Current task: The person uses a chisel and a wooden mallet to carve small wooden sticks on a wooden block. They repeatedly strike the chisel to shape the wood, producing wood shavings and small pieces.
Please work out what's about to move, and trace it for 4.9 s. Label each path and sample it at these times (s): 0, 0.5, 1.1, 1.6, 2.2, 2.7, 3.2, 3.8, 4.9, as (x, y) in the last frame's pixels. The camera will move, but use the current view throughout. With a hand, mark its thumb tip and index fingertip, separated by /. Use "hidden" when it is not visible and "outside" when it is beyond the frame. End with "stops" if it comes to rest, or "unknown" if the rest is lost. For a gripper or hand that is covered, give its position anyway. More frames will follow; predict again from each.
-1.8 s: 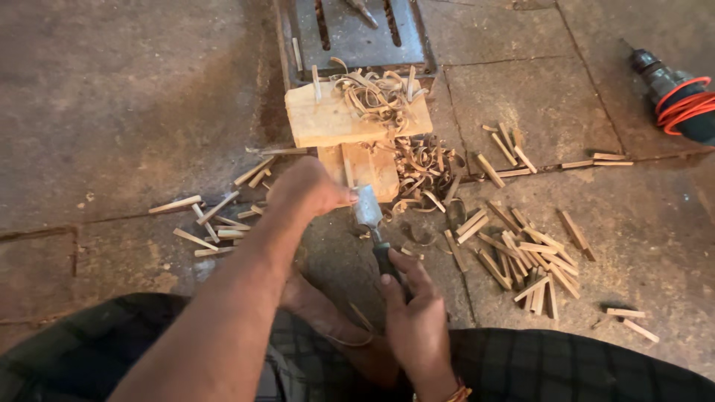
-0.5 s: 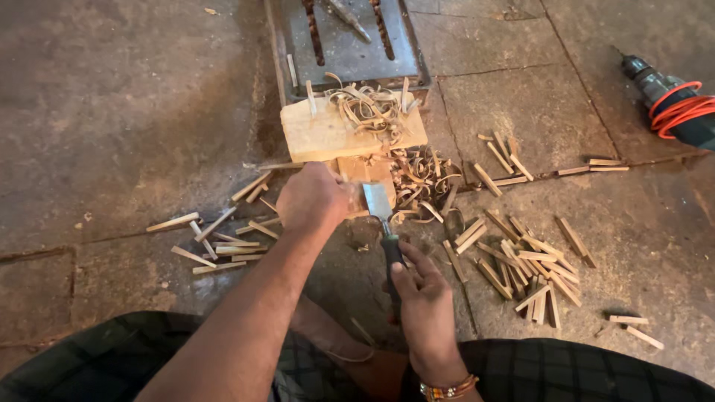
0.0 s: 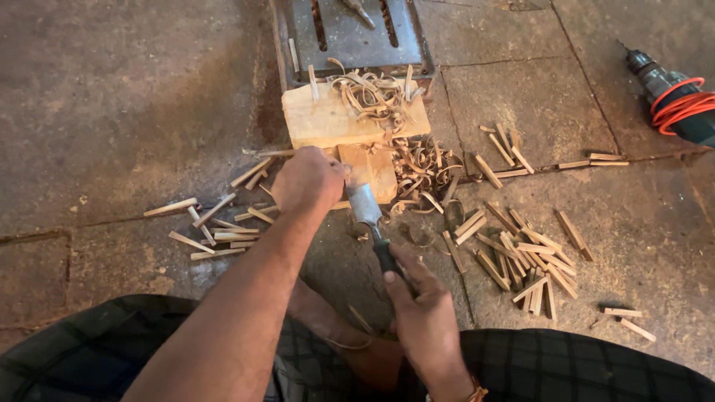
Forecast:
chisel with dark green handle: (378, 238) (368, 230) (342, 204) (360, 188) (353, 192) (351, 190) (384, 215) (370, 230) (358, 191)
small wooden stick: (342, 170) (342, 161) hidden hidden hidden hidden hidden (320, 157) (324, 160)
left hand: (347, 167)/(337, 174) (352, 189)/(321, 186) (319, 165)/(304, 172) (341, 184)/(319, 160) (337, 176)/(314, 170) (331, 181)/(313, 165) (336, 175)/(314, 174) (334, 159)/(315, 167) (317, 144)/(302, 158)
right hand: (387, 273)/(391, 248) (375, 268)/(382, 247) (341, 229)/(344, 212) (369, 220)/(373, 197) (357, 218)/(366, 199) (357, 215)/(354, 201) (383, 243)/(387, 225) (374, 266)/(381, 238) (365, 218)/(365, 200)

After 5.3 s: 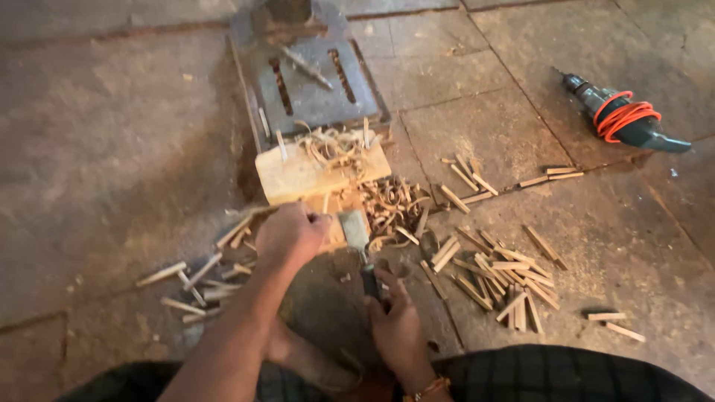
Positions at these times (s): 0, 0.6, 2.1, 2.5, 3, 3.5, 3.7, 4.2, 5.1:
chisel with dark green handle: (366, 266) (355, 275) (362, 275) stops
small wooden stick: (325, 205) (334, 217) (263, 288) (263, 288) (263, 288) (263, 288) (263, 288) hidden hidden
small wooden stick: (447, 257) (447, 257) (447, 257) (447, 257) (447, 257) (436, 227) (432, 216) (419, 237) (334, 240)
left hand: (328, 218)/(314, 225) (328, 219)/(338, 219) (248, 259)/(244, 232) (243, 268)/(247, 217) (237, 279)/(229, 273) (269, 255)/(262, 235) (314, 243)/(303, 224) (360, 260)/(352, 242) (344, 252)/(336, 238)
right hand: (370, 300)/(379, 276) (365, 305)/(372, 293) outside/(348, 377) (418, 341)/(391, 296) (459, 232)/(457, 213) (438, 253)/(444, 244) (428, 232)/(432, 233) (421, 229)/(411, 221) (375, 259)/(385, 253)

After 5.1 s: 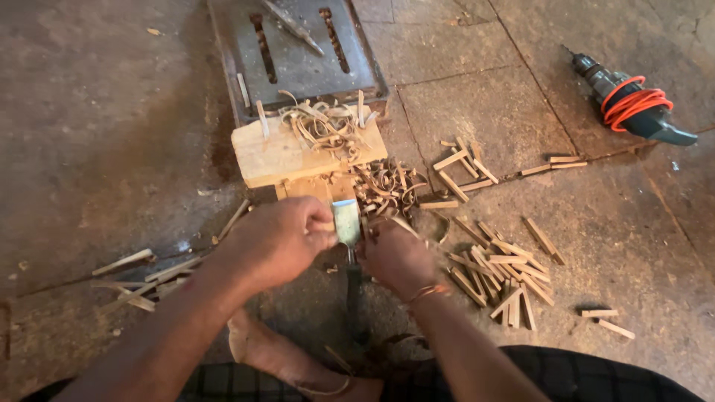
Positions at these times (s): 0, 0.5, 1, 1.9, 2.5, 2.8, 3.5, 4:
chisel with dark green handle: (353, 268) (353, 268) (353, 268) (355, 263) (358, 261) (368, 249) (368, 239) (355, 275)
small wooden stick: (323, 227) hidden hidden (292, 199) (308, 191) (311, 189) (301, 187) (308, 190)
left hand: (334, 239)/(325, 223) (360, 231)/(350, 204) (318, 205)/(315, 197) (291, 235)/(293, 226) (298, 221)/(303, 220) (307, 220)/(315, 212) (314, 220)/(315, 205) (297, 218)/(321, 200)
right hand: (366, 244)/(378, 237) (377, 219)/(382, 209) (376, 227)/(383, 214) (348, 296)/(368, 264) (350, 294)/(367, 271) (374, 282)/(377, 256) (373, 274)/(375, 249) (371, 313)/(376, 279)

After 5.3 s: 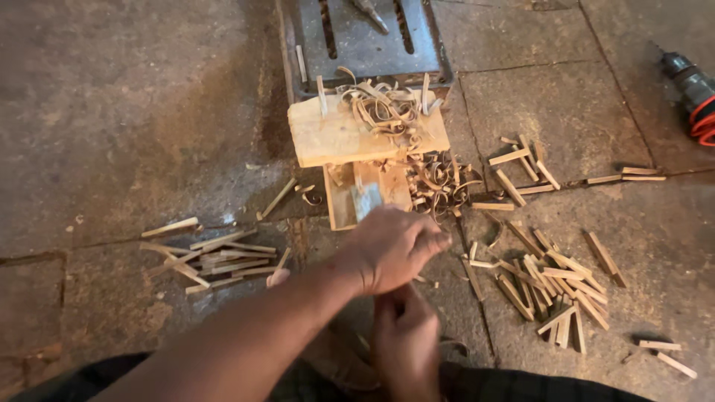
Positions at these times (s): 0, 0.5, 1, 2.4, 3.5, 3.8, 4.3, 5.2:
chisel with dark green handle: (372, 212) (387, 174) (401, 249) (385, 265) (405, 261) (395, 261) (387, 250) (405, 241)
small wooden stick: (357, 179) (357, 179) (380, 178) (357, 182) stops
left hand: (439, 238)/(431, 235) (423, 208)/(411, 207) (370, 192)/(346, 188) (367, 216)/(333, 209) (362, 179)/(351, 183) (364, 179)/(351, 186) (363, 204)/(327, 197) (370, 189)/(350, 187)
right hand: (384, 286)/(382, 284) (401, 261)/(399, 241) (400, 299)/(414, 261) (385, 303)/(394, 275) (415, 304)/(417, 272) (404, 305)/(406, 273) (391, 288)/(397, 261) (402, 286)/(414, 251)

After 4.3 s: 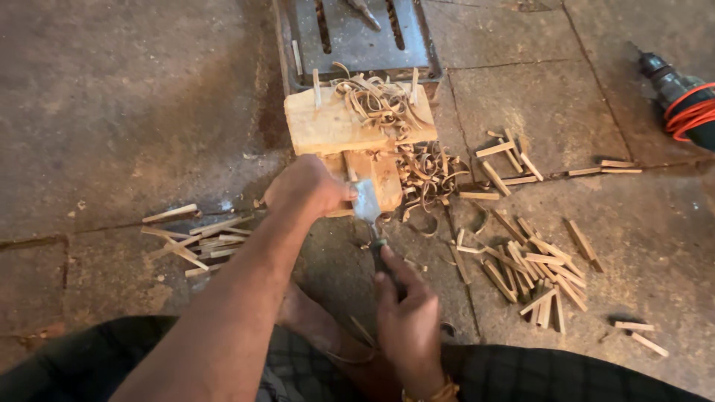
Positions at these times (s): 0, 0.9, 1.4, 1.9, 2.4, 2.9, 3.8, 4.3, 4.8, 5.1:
chisel with dark green handle: (377, 239) (394, 230) (387, 245) (382, 247) (379, 253) (365, 210) (389, 248) (389, 248) (393, 243) (386, 248)
left hand: (354, 195)/(320, 189) (361, 181)/(342, 179) (356, 176)/(342, 177) (357, 175)/(342, 174) (357, 208)/(327, 214) (355, 171)/(331, 182) (359, 173)/(347, 177) (359, 173)/(346, 177) (359, 174)/(345, 181) (362, 210)/(331, 214)
right hand: (380, 274)/(386, 249) (391, 272)/(403, 240) (396, 290)/(399, 261) (394, 290)/(399, 263) (388, 293)/(394, 266) (367, 242)/(375, 222) (401, 289)/(404, 260) (401, 288)/(404, 256) (409, 282)/(411, 253) (399, 288)/(403, 261)

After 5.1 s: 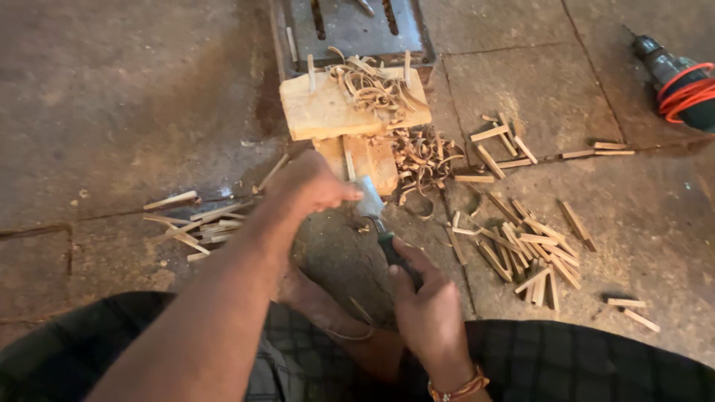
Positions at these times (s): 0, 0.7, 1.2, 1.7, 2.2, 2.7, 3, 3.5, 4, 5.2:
chisel with dark green handle: (382, 232) (364, 191) (391, 204) (389, 224) (381, 232) (379, 234) (373, 217) (362, 190) (390, 217) (381, 234)
left hand: (359, 196)/(328, 201) (351, 153)/(328, 157) (351, 160)/(336, 158) (351, 162)/(339, 167) (352, 160)/(340, 164) (357, 194)/(330, 198) (358, 178)/(323, 174) (341, 147)/(324, 159) (353, 164)/(338, 164) (355, 180)/(333, 186)
right hand: (395, 270)/(399, 245) (369, 217)/(375, 197) (394, 238)/(397, 214) (396, 262)/(402, 234) (393, 270)/(397, 241) (388, 270)/(393, 244) (378, 252)/(386, 227) (366, 217)/(372, 194) (397, 251)/(400, 228) (396, 265)/(398, 239)

